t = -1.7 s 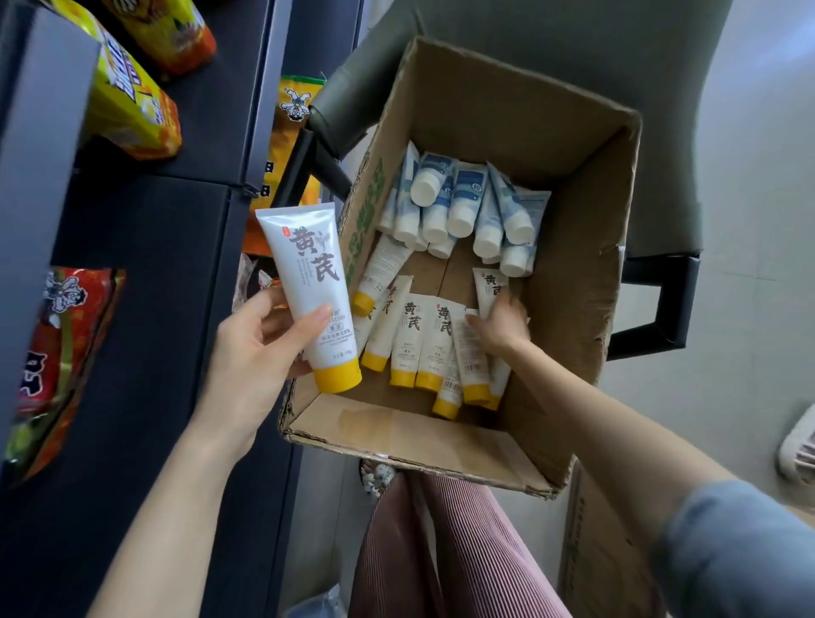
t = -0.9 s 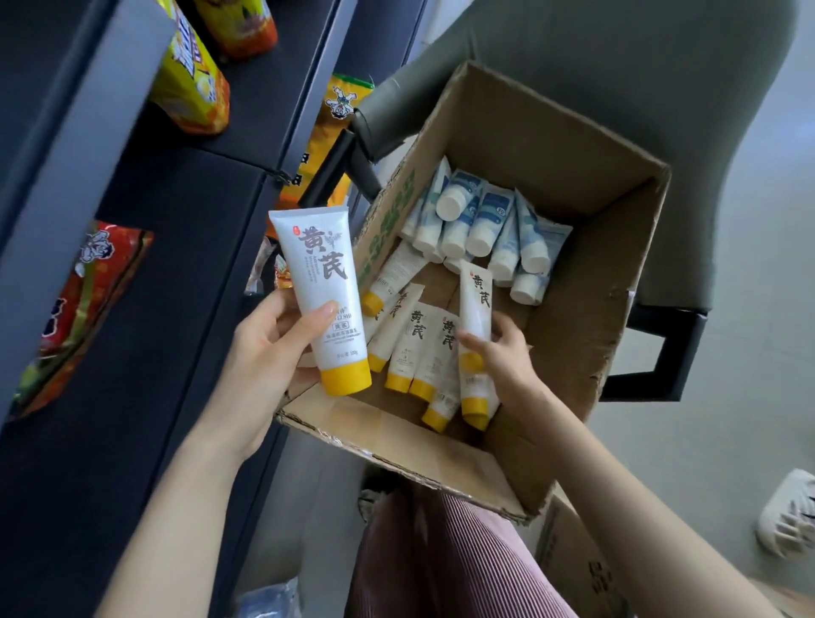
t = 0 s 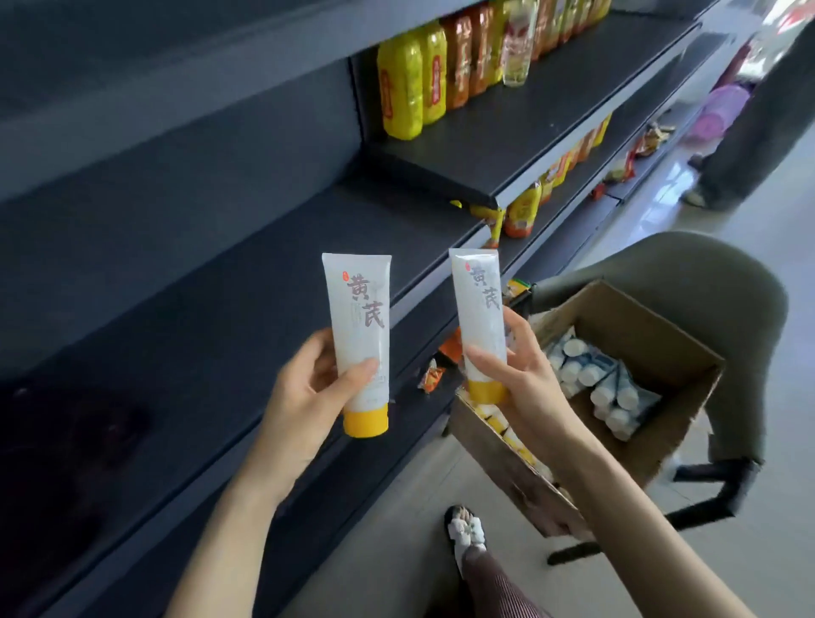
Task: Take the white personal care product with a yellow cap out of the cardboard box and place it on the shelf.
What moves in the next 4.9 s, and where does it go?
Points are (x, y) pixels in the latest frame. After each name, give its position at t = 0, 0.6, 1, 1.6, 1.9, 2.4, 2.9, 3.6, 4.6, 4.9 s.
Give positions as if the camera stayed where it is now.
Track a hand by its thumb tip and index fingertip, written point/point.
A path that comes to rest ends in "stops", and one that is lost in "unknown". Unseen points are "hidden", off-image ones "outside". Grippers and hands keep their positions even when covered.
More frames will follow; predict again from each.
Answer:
white tube with yellow cap: (480, 325) outside hidden outside outside outside outside stops
right hand: (471, 355)/(485, 307) outside unknown

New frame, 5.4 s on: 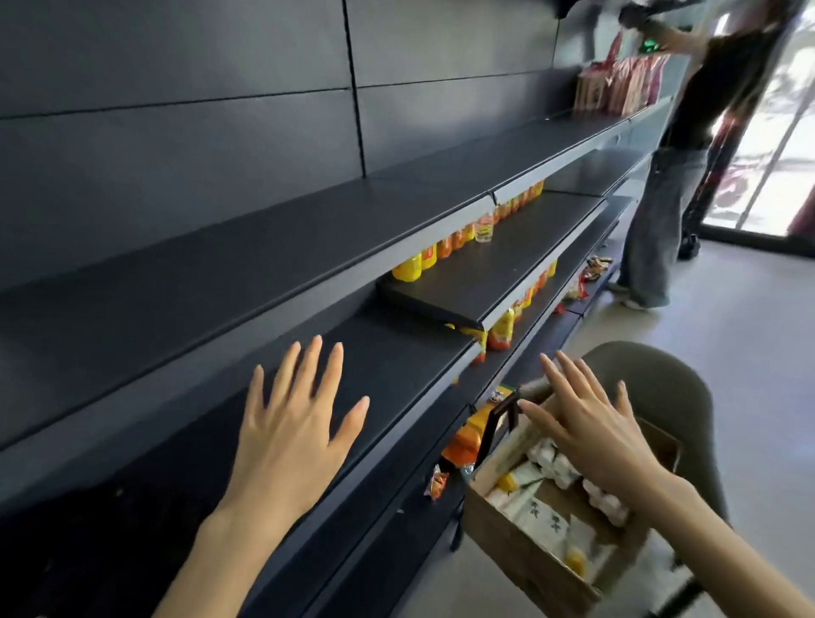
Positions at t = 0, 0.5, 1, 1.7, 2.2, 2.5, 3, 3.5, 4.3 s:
white tube with yellow cap: hidden (578, 547) (578, 547) (578, 547) (578, 547) (577, 541) (551, 467) (502, 446) (475, 438)
left hand: (361, 398)/(331, 348) (497, 413)/(472, 371) (497, 410)/(489, 381) (517, 445)/(511, 424) (510, 457)/(504, 435) (508, 454)/(502, 435) (538, 440)/(534, 444) (506, 425)/(509, 429) (483, 423)/(480, 424)
right hand: (526, 414)/(540, 348) (618, 462)/(634, 427) (592, 486)/(620, 471) (573, 513)/(602, 512) (564, 536)/(585, 533) (568, 542)/(590, 530) (554, 464)/(537, 460) (520, 454)/(508, 455) (523, 491)/(526, 500)

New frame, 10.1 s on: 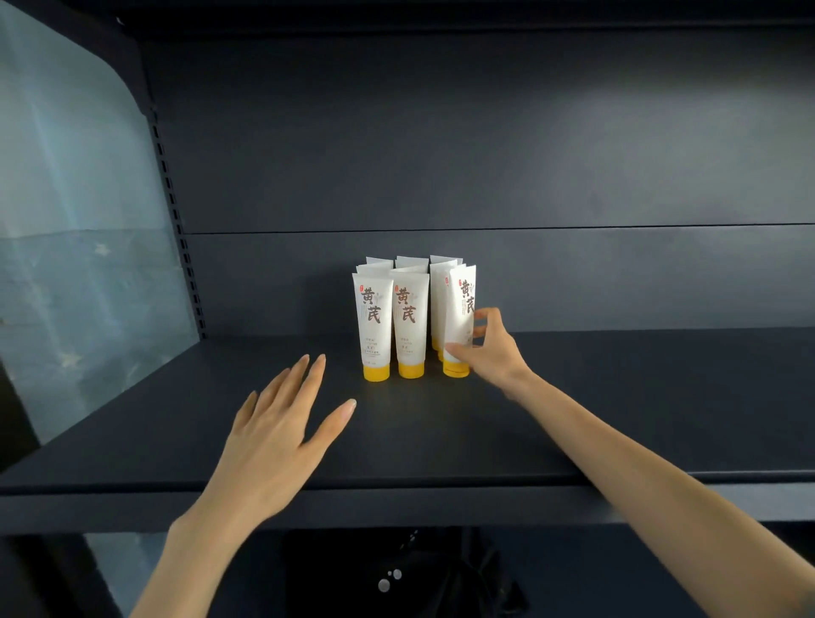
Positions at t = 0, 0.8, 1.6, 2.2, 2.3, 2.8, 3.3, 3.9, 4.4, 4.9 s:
left hand: (344, 407)/(318, 344) (333, 421)/(312, 357) (446, 482)/(427, 396) outside outside outside outside outside outside outside
right hand: (446, 343)/(470, 313) (441, 346)/(468, 322) (737, 530)/(762, 449) outside outside unknown

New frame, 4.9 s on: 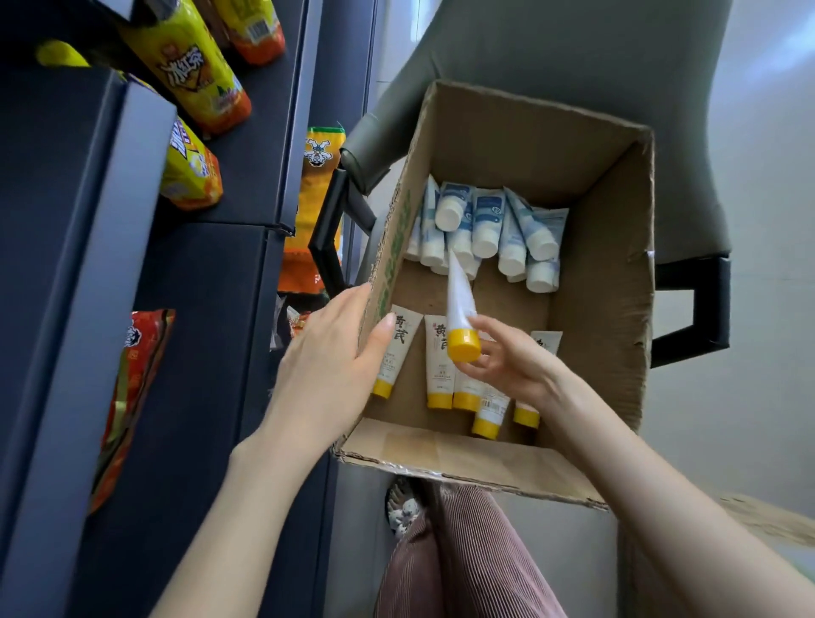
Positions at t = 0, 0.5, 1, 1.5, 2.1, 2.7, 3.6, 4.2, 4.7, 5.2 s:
white tube with yellow cap: (460, 308) (435, 336) (307, 333) (273, 344) (239, 398) hidden hidden hidden hidden hidden
white tube with yellow cap: (439, 362) (439, 362) (439, 362) (427, 352) (421, 350) (439, 362) hidden hidden hidden hidden
left hand: (390, 309)/(372, 268) (437, 364)/(441, 327) (340, 347)/(317, 310) (301, 359)/(280, 319) (282, 402)/(249, 367) outside unknown
right hand: (460, 318)/(452, 321) (463, 391)/(403, 369) (454, 375)/(465, 351) (408, 378)/(432, 361) (402, 367)/(419, 362) (406, 410)/(424, 347) unknown

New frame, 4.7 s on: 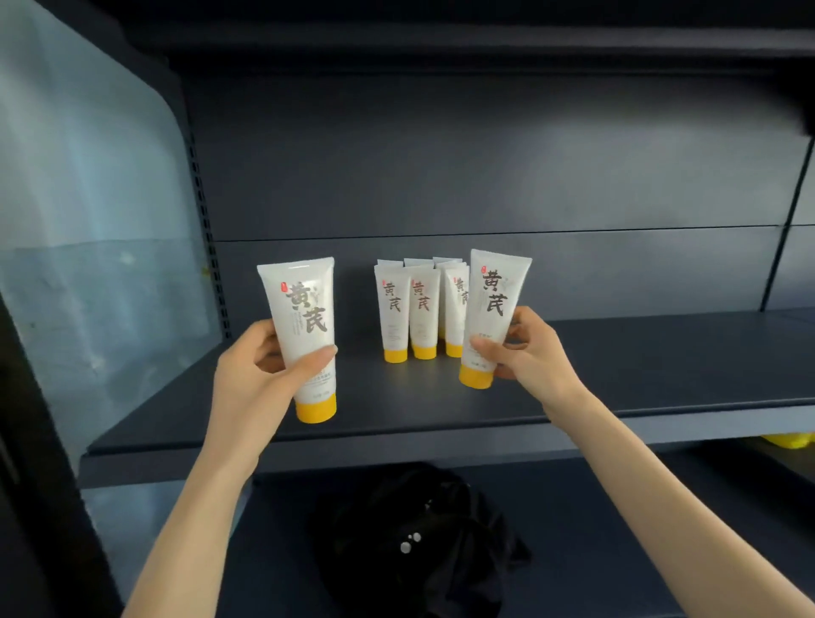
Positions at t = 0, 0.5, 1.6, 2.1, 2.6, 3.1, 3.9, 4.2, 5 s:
white tube with yellow cap: (306, 339) (304, 338) (386, 318) (418, 326) (447, 318) (430, 321) (431, 320) (431, 320) hidden
white tube with yellow cap: (490, 319) (402, 326) hidden (393, 319) (393, 319) (393, 319) (393, 319) (393, 319) hidden
left hand: (331, 352)/(310, 326) (324, 352)/(305, 323) (403, 333)/(388, 306) (424, 335)/(395, 298) (358, 393)/(328, 347) (350, 392)/(323, 346) (409, 434)/(391, 375) (492, 453)/(463, 386) outside
right hand: (472, 340)/(484, 320) (391, 341)/(409, 319) (386, 360)/(397, 307) (405, 367)/(417, 330) (431, 345)/(452, 321) (416, 349)/(442, 328) (583, 422)/(606, 375) (715, 475)/(737, 419) outside

